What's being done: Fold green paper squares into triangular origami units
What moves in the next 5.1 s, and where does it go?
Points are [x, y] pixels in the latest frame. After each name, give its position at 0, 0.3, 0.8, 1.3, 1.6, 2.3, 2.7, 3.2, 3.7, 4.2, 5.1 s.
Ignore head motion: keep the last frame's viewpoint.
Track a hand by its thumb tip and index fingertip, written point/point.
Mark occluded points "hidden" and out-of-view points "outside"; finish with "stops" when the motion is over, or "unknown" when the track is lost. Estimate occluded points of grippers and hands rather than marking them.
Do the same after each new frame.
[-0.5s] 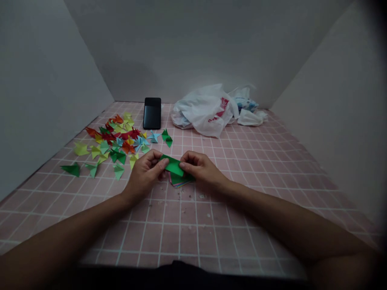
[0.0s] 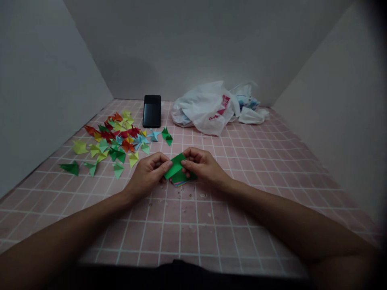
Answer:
left hand: [175, 163]/[171, 169] [175, 166]/[172, 173] [175, 165]/[171, 173] [176, 164]/[173, 170] [175, 166]/[172, 165] [172, 163]/[169, 161] [171, 165]/[170, 162] [171, 165]/[170, 163] [170, 166]/[170, 164] [168, 167]/[171, 168] [173, 166]/[174, 163]
right hand: [179, 163]/[181, 162] [180, 165]/[179, 160] [183, 167]/[179, 166] [184, 169]/[180, 168] [182, 167]/[180, 162] [182, 164]/[180, 159] [183, 165]/[180, 163] [184, 165]/[181, 164] [183, 167]/[182, 160] [181, 158]/[179, 167] [176, 165]/[183, 172]

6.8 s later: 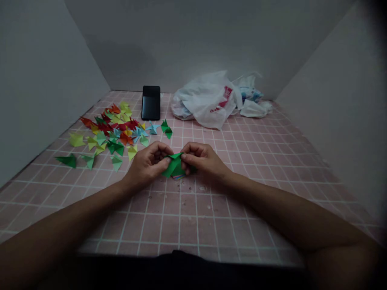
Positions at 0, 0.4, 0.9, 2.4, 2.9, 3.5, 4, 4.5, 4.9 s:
left hand: [171, 161]/[171, 156] [169, 157]/[171, 155] [166, 157]/[169, 157] [170, 158]/[172, 156] [169, 159]/[173, 159] [168, 161]/[172, 164] [167, 161]/[174, 165] [170, 159]/[173, 158] [174, 154]/[174, 159]

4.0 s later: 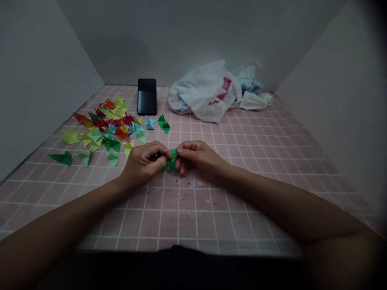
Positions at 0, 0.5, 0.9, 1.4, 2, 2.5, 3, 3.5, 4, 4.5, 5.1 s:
left hand: [164, 157]/[171, 160] [168, 154]/[170, 153] [171, 149]/[171, 154] [172, 150]/[171, 159] [171, 148]/[170, 157] [169, 152]/[167, 149] [166, 152]/[167, 152] [173, 152]/[166, 152] [172, 151]/[165, 156] [176, 155]/[169, 162] [174, 152]/[165, 160]

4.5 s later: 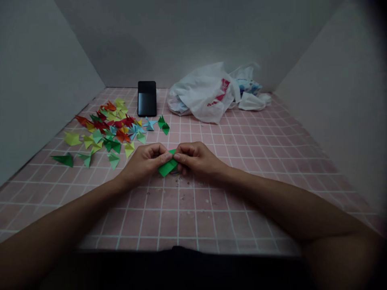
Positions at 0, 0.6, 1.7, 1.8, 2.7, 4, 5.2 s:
green origami paper: [168, 164] [166, 162] [169, 151] [169, 150] [171, 160] stops
left hand: [175, 155]/[168, 162] [173, 152]/[165, 161] [170, 153]/[167, 160] [171, 153]/[166, 160] [169, 154]/[165, 152] [173, 156]/[173, 150] [173, 150]/[169, 153]
right hand: [171, 156]/[179, 164] [171, 149]/[181, 159] [173, 147]/[177, 159] [175, 142]/[178, 154] [177, 158]/[174, 156] [180, 155]/[179, 151] [178, 150]/[179, 152]

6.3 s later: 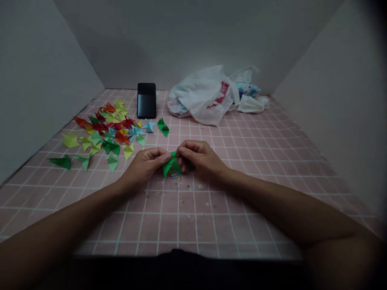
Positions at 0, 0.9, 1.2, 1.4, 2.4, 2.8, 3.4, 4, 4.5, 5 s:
left hand: [175, 156]/[172, 163] [177, 157]/[173, 164] [176, 158]/[170, 166] [176, 158]/[172, 164] [170, 150]/[169, 157] [169, 154]/[168, 154] [170, 151]/[166, 160] [175, 160]/[168, 167] [173, 157]/[167, 165] [172, 156]/[165, 162]
right hand: [175, 148]/[179, 158] [176, 156]/[182, 164] [176, 156]/[182, 164] [176, 157]/[181, 164] [177, 150]/[182, 158] [177, 151]/[182, 157] [178, 154]/[181, 161] [175, 160]/[182, 168] [172, 155]/[178, 164] [173, 156]/[182, 166]

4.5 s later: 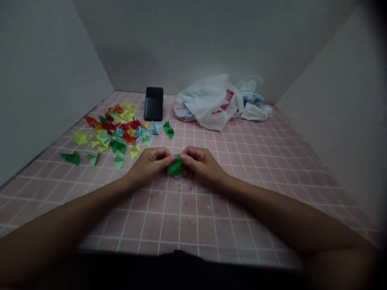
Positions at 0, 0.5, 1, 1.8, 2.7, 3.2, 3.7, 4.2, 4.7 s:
green origami paper: [175, 164] [175, 164] [176, 163] [177, 161] [179, 155] stops
left hand: [178, 158]/[172, 166] [178, 158]/[170, 163] [179, 157]/[172, 167] [180, 159]/[173, 166] [185, 163]/[177, 169] [179, 156]/[175, 160] [178, 154]/[174, 159] stops
right hand: [177, 157]/[183, 166] [179, 158]/[186, 168] [177, 157]/[185, 166] [172, 163]/[178, 169] [177, 157]/[186, 166] [179, 157]/[186, 164] [180, 154]/[182, 158] [180, 153]/[183, 158] [181, 153]/[181, 161]

